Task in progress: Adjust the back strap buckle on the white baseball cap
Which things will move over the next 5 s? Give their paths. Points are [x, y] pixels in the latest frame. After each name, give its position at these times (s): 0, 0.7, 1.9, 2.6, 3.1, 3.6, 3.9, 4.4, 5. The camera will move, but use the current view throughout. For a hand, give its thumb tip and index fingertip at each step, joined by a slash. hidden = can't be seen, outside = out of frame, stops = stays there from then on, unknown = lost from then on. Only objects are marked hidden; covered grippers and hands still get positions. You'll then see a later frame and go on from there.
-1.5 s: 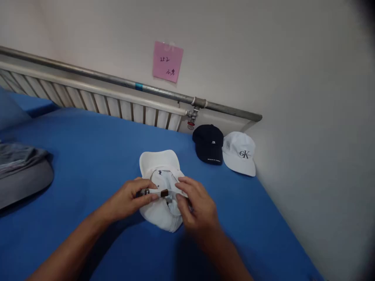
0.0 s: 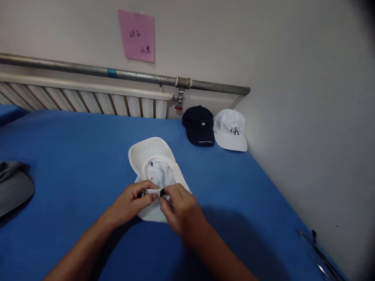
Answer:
left hand: [159, 193]/[162, 194] [163, 200]/[165, 200] [159, 202]/[166, 192] [164, 202]/[168, 195] [166, 199]/[164, 196] [163, 201]/[164, 195] [165, 201]/[162, 195] [164, 197]/[162, 197] [162, 197]/[157, 199]
right hand: [164, 199]/[163, 199] [169, 201]/[163, 195] [170, 196]/[167, 189] [169, 196]/[170, 191] [172, 194]/[173, 190] [171, 195]/[171, 193] [163, 203]/[168, 196] [172, 202]/[167, 197] [171, 195]/[172, 191]

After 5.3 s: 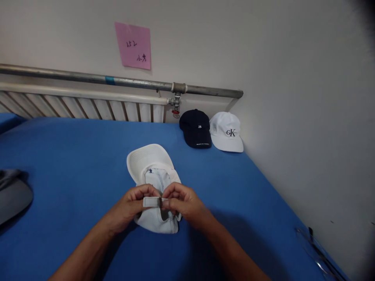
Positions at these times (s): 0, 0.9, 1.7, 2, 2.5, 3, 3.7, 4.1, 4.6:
white baseball cap with brass buckle: [154, 187] [155, 189] [157, 191] [156, 190] [155, 192] [155, 193] [154, 196] [156, 196] [160, 199]
left hand: [159, 200]/[158, 202] [149, 195]/[149, 195] [143, 209]/[153, 205] [142, 198]/[145, 202] [140, 188]/[143, 191] [139, 187]/[142, 192] [147, 199]/[152, 194] [150, 212]/[156, 211] [144, 213]/[149, 210]
right hand: [163, 204]/[164, 199] [176, 195]/[175, 191] [203, 175]/[203, 170] [203, 176]/[203, 170] [199, 177]/[199, 173] [197, 179]/[197, 174] [188, 182]/[188, 177] [179, 190]/[176, 174] [178, 182]/[177, 171]

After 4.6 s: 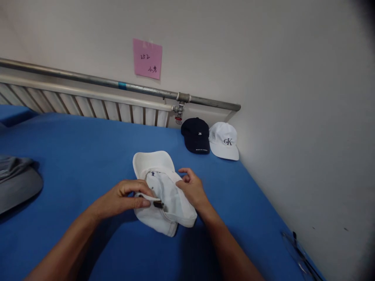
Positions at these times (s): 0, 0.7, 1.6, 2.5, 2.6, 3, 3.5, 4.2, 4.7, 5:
left hand: [148, 202]/[153, 201] [149, 206]/[153, 205] [151, 198]/[156, 197] [151, 195]/[155, 199] [151, 196]/[155, 200] [150, 200]/[154, 202] [151, 200]/[151, 205] [148, 203]/[152, 205] stops
right hand: [178, 181]/[177, 172] [170, 196]/[160, 193] [171, 197]/[171, 199] [165, 200]/[166, 205] [164, 200]/[166, 205] [164, 203]/[165, 210] [164, 203]/[166, 210] [164, 202]/[166, 209] [163, 205]/[164, 209] [163, 205]/[163, 208]

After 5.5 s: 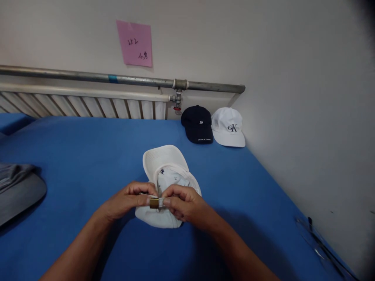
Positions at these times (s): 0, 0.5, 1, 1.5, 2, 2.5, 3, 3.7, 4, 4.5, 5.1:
left hand: [154, 199]/[155, 204] [154, 198]/[154, 204] [157, 196]/[154, 203] [158, 193]/[156, 194] [160, 201]/[157, 193] [161, 195]/[165, 186] [161, 195]/[164, 184] [162, 195]/[166, 186] [161, 194]/[164, 184] stops
right hand: [163, 200]/[164, 204] [163, 201]/[165, 204] [163, 197]/[165, 202] [166, 194]/[167, 197] [166, 194]/[167, 197] [169, 193]/[171, 196] [169, 191]/[171, 194] [168, 193]/[170, 195] [169, 190]/[171, 193] [171, 190]/[174, 193] [170, 191]/[171, 194]

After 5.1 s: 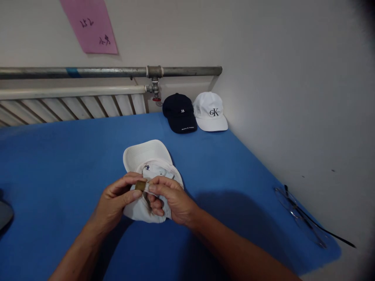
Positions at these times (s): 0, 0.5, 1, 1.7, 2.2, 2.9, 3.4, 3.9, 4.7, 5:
white baseball cap with brass buckle: [151, 179] [151, 179] [151, 179] [150, 181] [149, 182] [149, 186] [150, 189] [150, 188] stops
left hand: [143, 191]/[142, 182] [141, 192]/[140, 183] [143, 193]/[141, 184] [142, 195]/[141, 187] [144, 200]/[145, 189] [127, 196]/[137, 199] [124, 264]/[122, 238] [127, 218]/[118, 227] [140, 215]/[130, 222] [143, 210]/[132, 222]
right hand: [148, 188]/[152, 191] [147, 190]/[149, 191] [146, 188]/[149, 192] [149, 197]/[153, 186] [155, 200]/[157, 187] [156, 199]/[153, 198] [173, 216]/[157, 213] [178, 201]/[167, 194] [144, 220]/[142, 210] [146, 216]/[143, 209]

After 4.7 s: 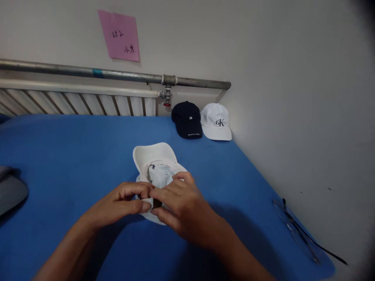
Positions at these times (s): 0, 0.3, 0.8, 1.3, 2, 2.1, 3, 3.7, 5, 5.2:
left hand: [150, 204]/[140, 209] [153, 200]/[141, 210] [153, 202]/[144, 211] [152, 207]/[144, 199] [159, 201]/[163, 187] [153, 196]/[161, 184] [156, 205]/[159, 183] [160, 201]/[162, 190] [160, 199]/[154, 191] [156, 200]/[149, 197]
right hand: [154, 208]/[151, 200] [155, 206]/[152, 200] [157, 206]/[155, 203] [167, 198]/[163, 194] [174, 192]/[175, 184] [177, 186]/[179, 180] [166, 190]/[171, 186] [168, 193]/[171, 186] [165, 199]/[161, 188] [171, 196]/[160, 189]

